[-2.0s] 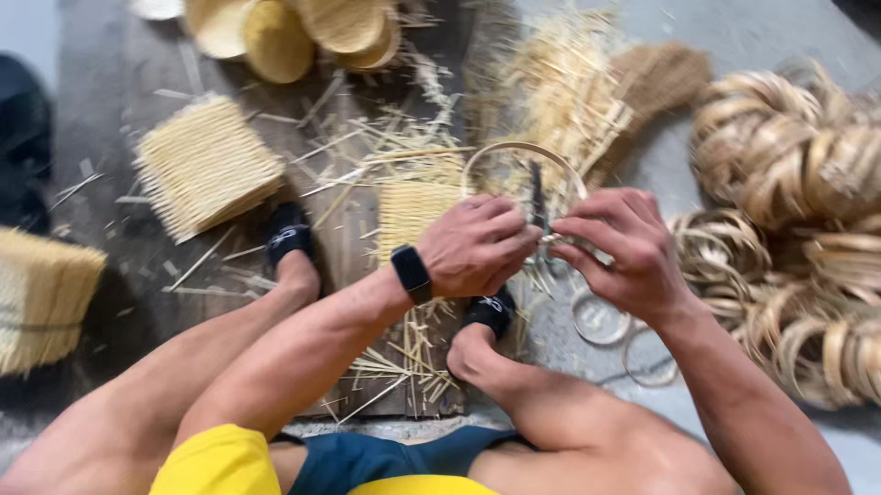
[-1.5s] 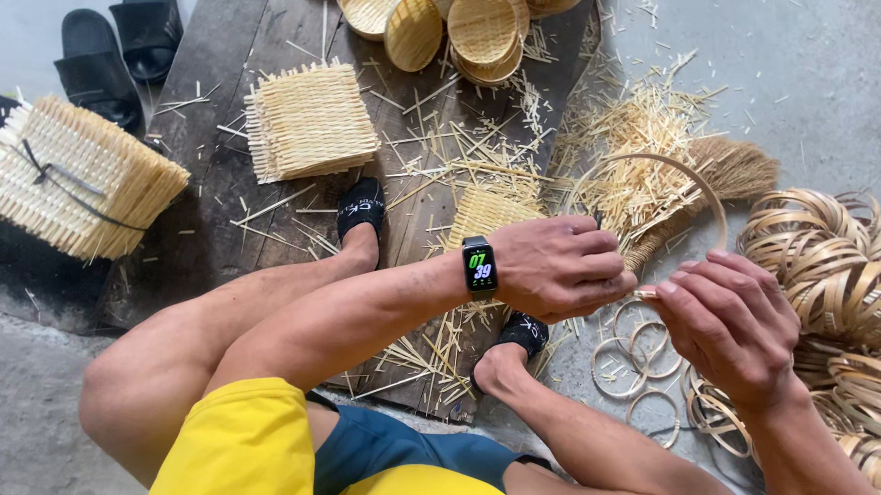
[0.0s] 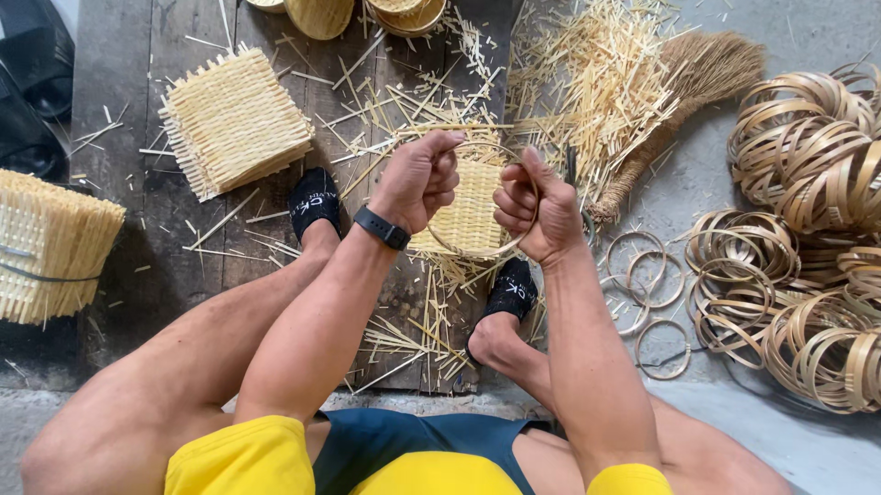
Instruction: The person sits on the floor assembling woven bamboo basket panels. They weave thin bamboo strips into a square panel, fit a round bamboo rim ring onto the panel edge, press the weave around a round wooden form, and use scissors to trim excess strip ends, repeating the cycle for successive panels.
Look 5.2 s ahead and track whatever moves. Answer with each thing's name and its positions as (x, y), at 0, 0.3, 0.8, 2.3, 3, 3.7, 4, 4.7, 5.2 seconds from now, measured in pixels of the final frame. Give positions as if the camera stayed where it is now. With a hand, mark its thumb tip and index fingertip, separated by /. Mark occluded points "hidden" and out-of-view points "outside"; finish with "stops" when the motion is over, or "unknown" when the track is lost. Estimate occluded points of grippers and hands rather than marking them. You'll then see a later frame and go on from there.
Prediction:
bamboo rim ring: (478, 199) (469, 179) (460, 205) (465, 205) (474, 211) (477, 208) (479, 202) (483, 192) (483, 201)
woven bamboo panel: (461, 208) (461, 208) (461, 208) (461, 208) (478, 203) (479, 203) (492, 189) (490, 184) (485, 196)
large metal scissors: (577, 197) (577, 197) (577, 197) (577, 197) (577, 197) (577, 197) (577, 197) (576, 204) (530, 221)
round wooden form with handle: hidden hidden hidden hidden hidden hidden (487, 181) (482, 190) (485, 202)
left hand: (456, 134)/(435, 156) (434, 126)/(432, 150) (430, 189)/(428, 184) (439, 191)/(436, 186) (501, 160)/(492, 161) (507, 171)/(493, 164) (491, 205)/(493, 197) (502, 211)/(513, 176) (494, 226)/(487, 168)
right hand: (537, 149)/(509, 177) (519, 172)/(508, 178) (490, 197)/(496, 191) (495, 190)/(499, 189) (465, 229)/(458, 249) (524, 174)/(524, 189) (635, 214)/(651, 213) (555, 232)/(559, 217) (527, 243)/(552, 232)

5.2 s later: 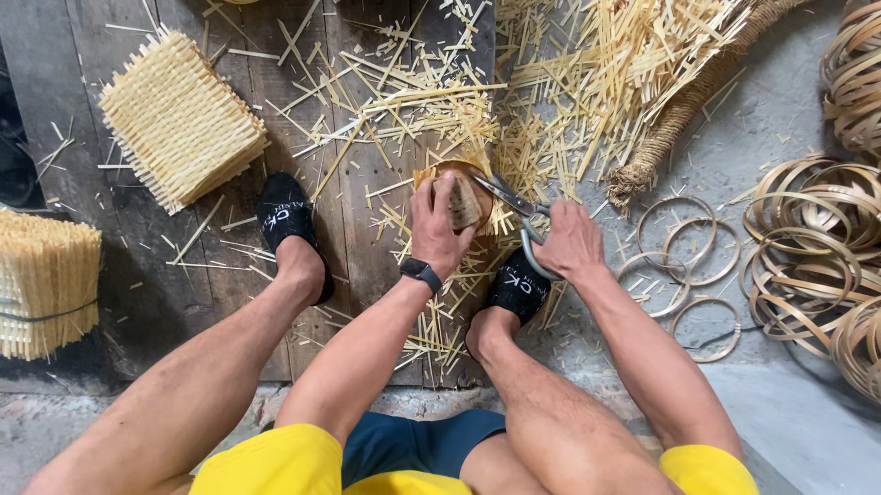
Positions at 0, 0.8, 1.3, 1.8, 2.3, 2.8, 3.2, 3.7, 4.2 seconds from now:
bamboo rim ring: (454, 198) (460, 207) (464, 213) (458, 209) (450, 202) (448, 198) (452, 202) stops
woven bamboo panel: (454, 193) (461, 199) (464, 213) (457, 209) (448, 199) (448, 196) (452, 202) hidden hidden
large metal scissors: (523, 209) (523, 194) (529, 198) (526, 198) (527, 196) (529, 197) (526, 199) (532, 191) (542, 196)
left hand: (474, 223)/(453, 158) (484, 221)/(471, 163) (481, 226)/(478, 170) (462, 234)/(489, 193) (451, 240)/(472, 195) (464, 221)/(448, 154) (445, 220)/(466, 162) (476, 232)/(482, 178) (461, 243)/(495, 210)
right hand: (524, 232)/(557, 215) (534, 213)/(560, 196) (530, 213)/(561, 197) (545, 201)/(559, 195) (563, 196)/(565, 198) (551, 199)/(563, 203) (552, 203)/(557, 204) (549, 200)/(563, 206) (563, 204)/(573, 211)

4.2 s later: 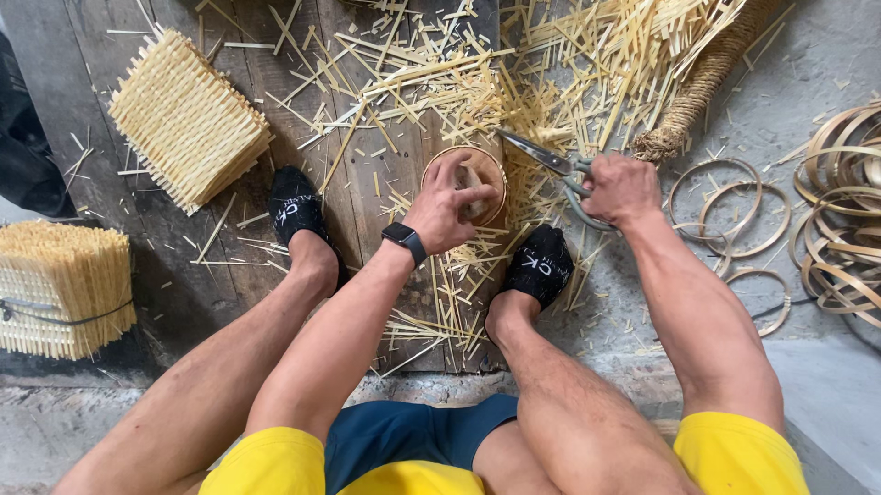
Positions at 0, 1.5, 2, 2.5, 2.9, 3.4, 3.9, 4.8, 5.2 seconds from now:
bamboo rim ring: (464, 187) (471, 203) (475, 184) (434, 183) outside outside stops
woven bamboo panel: hidden hidden (475, 184) (434, 183) outside outside stops
large metal scissors: (562, 166) (607, 135) stops
round wooden form with handle: (467, 186) (471, 202) (500, 195) (511, 189) (532, 188) (475, 186) (452, 174) stops
woven bamboo panel: (187, 118) (187, 118) (187, 118) (187, 118) (187, 118) (187, 118) (173, 97) (132, 75) (220, 93)
woven bamboo panel: hidden hidden hidden hidden hidden hidden hidden (204, 115) (277, 130)
left hand: (474, 224)/(508, 186) (459, 205)/(464, 207) (477, 150)/(472, 143) (427, 115)/(433, 149) outside (454, 148)/(456, 145) (228, 136)/(192, 103) (151, 107)/(159, 105) (247, 120)/(247, 110)
right hand: (586, 174)/(597, 180) (496, 205)/(500, 209) (478, 203)/(487, 205) (525, 196)/(512, 191) (542, 193)/(523, 197) (492, 168)/(485, 158) (481, 180)/(475, 193) (499, 185)/(487, 189) (501, 186)/(489, 189)

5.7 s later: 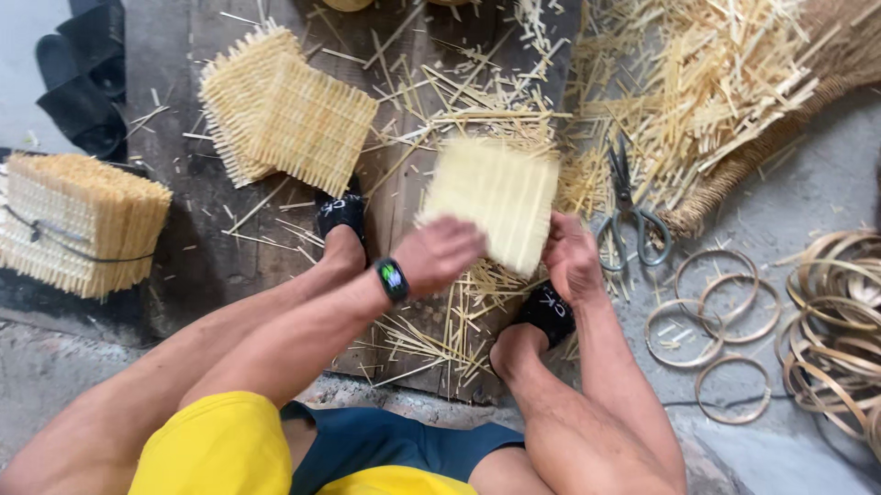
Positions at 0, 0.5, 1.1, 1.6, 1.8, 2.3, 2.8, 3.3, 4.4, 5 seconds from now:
woven bamboo panel: (491, 202) (489, 220) (491, 230) stops
bamboo rim ring: (716, 285) (716, 285) (729, 301) (766, 235) (676, 261) (554, 445) (515, 337) (493, 278) (489, 225) (485, 232)
left hand: (467, 248)/(487, 238) (468, 207)/(458, 200) (423, 205)/(402, 186) (495, 206)/(492, 184) (578, 209)/(591, 201) (527, 200)/(515, 287) (495, 169)/(504, 225) (495, 167)/(467, 195) (461, 196)/(460, 186) (456, 199)/(451, 190)
right hand: (560, 212)/(536, 212) (520, 222)/(525, 223) (709, 292)/(717, 290) (692, 246)/(685, 249) (578, 298)/(592, 293) (532, 306)/(535, 287) (510, 240)/(530, 222) (592, 197)/(585, 252) (534, 217)/(542, 210) (524, 215)/(533, 206)

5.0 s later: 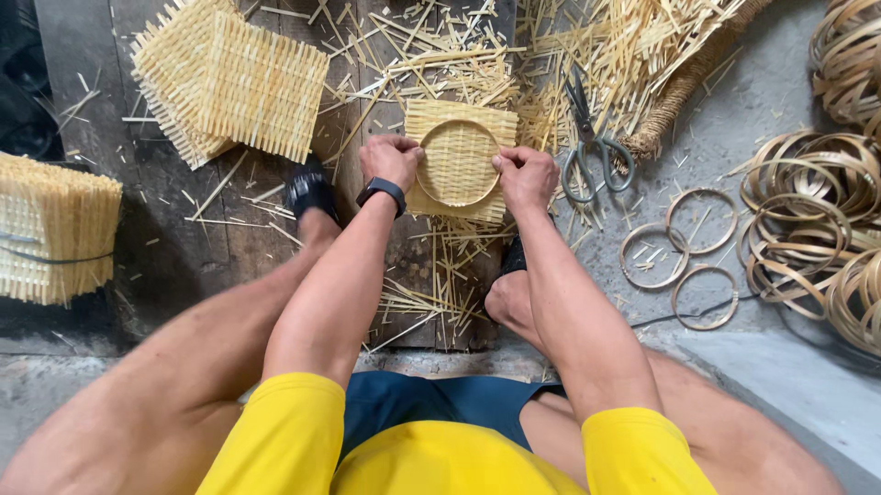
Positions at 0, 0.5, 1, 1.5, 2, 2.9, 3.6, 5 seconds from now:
large metal scissors: (588, 139) (588, 139) (588, 139) (588, 139) (588, 139) (588, 139) (592, 142) (548, 157)
left hand: (424, 142)/(418, 134) (429, 145)/(422, 137) (430, 143)/(426, 136) (486, 112)/(490, 104) (484, 113)/(489, 107) (488, 123)/(489, 117) (471, 207)/(469, 179) (470, 190)/(477, 130)
right hand: (493, 150)/(501, 139) (491, 153)/(497, 143) (488, 151)/(498, 141) (444, 187)/(440, 200) (462, 191)/(458, 199) (490, 135)/(496, 150) (583, 178)/(605, 152) (574, 172)/(576, 160)

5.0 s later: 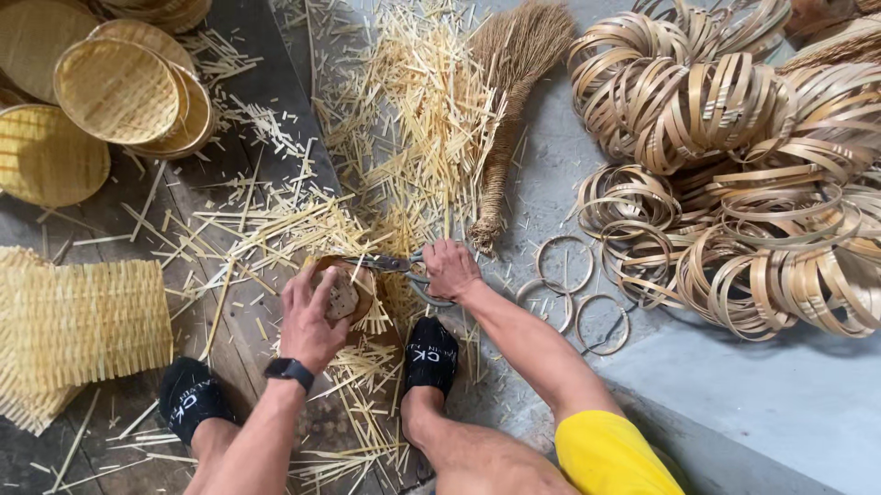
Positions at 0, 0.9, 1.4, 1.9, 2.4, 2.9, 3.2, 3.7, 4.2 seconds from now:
large metal scissors: (406, 264) (410, 261) (403, 259) (394, 257) (387, 257) (390, 255) (398, 257) (395, 263) (443, 229)
round wooden form with handle: (341, 293) (343, 288) (339, 287) (326, 283) (331, 280) (340, 285) (341, 288) (344, 290) (347, 291)
woven bamboo panel: (343, 290) (339, 285) (335, 282) (319, 279) (328, 274) (337, 280) (340, 285) (344, 290) hidden
left hand: (349, 318)/(332, 266) (343, 309)/(324, 259) (332, 309)/(343, 258) (358, 300)/(356, 265) (362, 296)/(369, 281) (351, 305)/(336, 255) (339, 310)/(352, 264) (357, 321)/(366, 280) (347, 274)/(321, 256)
right hand: (436, 264)/(432, 254) (418, 260)/(427, 246) (423, 257)/(430, 249) (410, 263)/(424, 242) (401, 265)/(419, 249) (415, 258)/(423, 251) (410, 263)/(427, 245) (407, 273)/(426, 248) (441, 265)/(466, 230)

